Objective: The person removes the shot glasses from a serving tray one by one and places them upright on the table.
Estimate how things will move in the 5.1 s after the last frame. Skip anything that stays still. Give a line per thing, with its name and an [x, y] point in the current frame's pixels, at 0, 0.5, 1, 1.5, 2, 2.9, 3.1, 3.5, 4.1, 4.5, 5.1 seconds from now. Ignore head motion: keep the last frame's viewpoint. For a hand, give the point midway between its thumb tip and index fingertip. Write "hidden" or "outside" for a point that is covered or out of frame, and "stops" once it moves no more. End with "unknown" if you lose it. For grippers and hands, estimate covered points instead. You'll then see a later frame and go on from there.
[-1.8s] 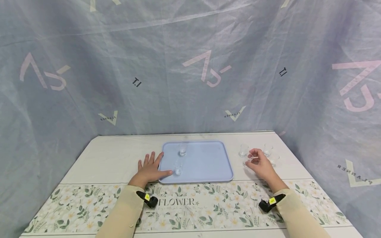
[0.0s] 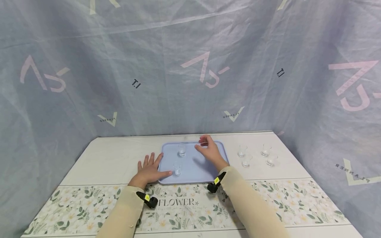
clear shot glass: [182, 151] [182, 151] [182, 150] [182, 151] [185, 150] [201, 156] [209, 158] [227, 165] [249, 171] [267, 168] [279, 169]
right hand: [198, 142] [187, 146] [182, 148] [182, 148] [184, 149] [201, 154] [209, 157] [226, 163] [248, 169] [268, 166] [279, 166]

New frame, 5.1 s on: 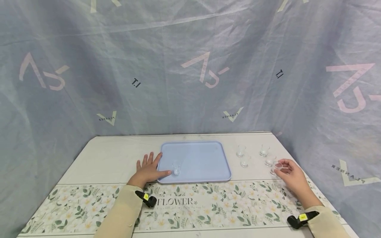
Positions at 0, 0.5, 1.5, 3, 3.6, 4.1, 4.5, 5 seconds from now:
clear shot glass: [176, 169] [176, 169] [176, 169] [176, 169] [176, 168] [176, 168] [180, 168] [202, 167]
right hand: [277, 166] [278, 168] [273, 147] [190, 158] [176, 165] [176, 166] [180, 166] [200, 165]

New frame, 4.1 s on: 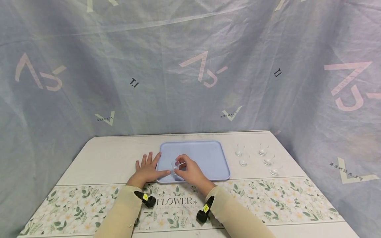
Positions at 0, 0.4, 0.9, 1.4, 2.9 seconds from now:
clear shot glass: [175, 168] [179, 167] [201, 167] [228, 169] hidden
right hand: [175, 166] [179, 165] [199, 165] [227, 166] unknown

